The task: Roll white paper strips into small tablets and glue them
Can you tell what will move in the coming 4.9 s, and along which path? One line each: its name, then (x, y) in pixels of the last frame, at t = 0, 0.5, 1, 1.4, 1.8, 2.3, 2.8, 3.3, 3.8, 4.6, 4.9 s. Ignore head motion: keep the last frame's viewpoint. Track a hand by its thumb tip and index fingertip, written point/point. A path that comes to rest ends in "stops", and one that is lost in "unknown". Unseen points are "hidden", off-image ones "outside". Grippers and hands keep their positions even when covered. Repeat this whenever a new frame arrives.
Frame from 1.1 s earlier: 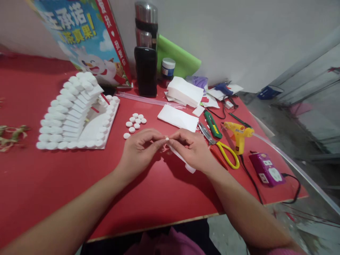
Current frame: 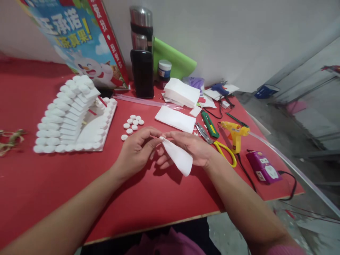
white paper strip: (177, 155) (179, 155) (176, 153) (172, 148) (165, 146) (167, 145) (176, 147) (176, 149) (170, 139) stops
left hand: (160, 139)/(162, 140) (161, 139)/(163, 141) (162, 139)/(161, 142) (161, 140)/(163, 143) (165, 146)/(163, 147) (166, 146)/(162, 149) (162, 141)/(158, 139) (163, 143)/(159, 141) (165, 142)/(158, 140) (167, 140)/(164, 143) (164, 139)/(162, 139)
right hand: (169, 133)/(162, 140) (164, 142)/(157, 140) (162, 140)/(168, 143) (162, 142)/(166, 146) (165, 146)/(166, 150) (164, 145)/(166, 149) (171, 128)/(158, 139) (168, 140)/(162, 145) (166, 140)/(165, 147) (166, 141)/(163, 149) (164, 141)/(163, 144)

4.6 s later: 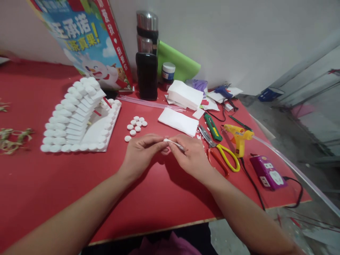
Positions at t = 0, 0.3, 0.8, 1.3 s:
white paper strip: (174, 144) (172, 143) (180, 148) (174, 144)
right hand: (170, 144)/(167, 151) (168, 143)/(166, 146) (171, 136)/(168, 146) (166, 142)/(164, 141)

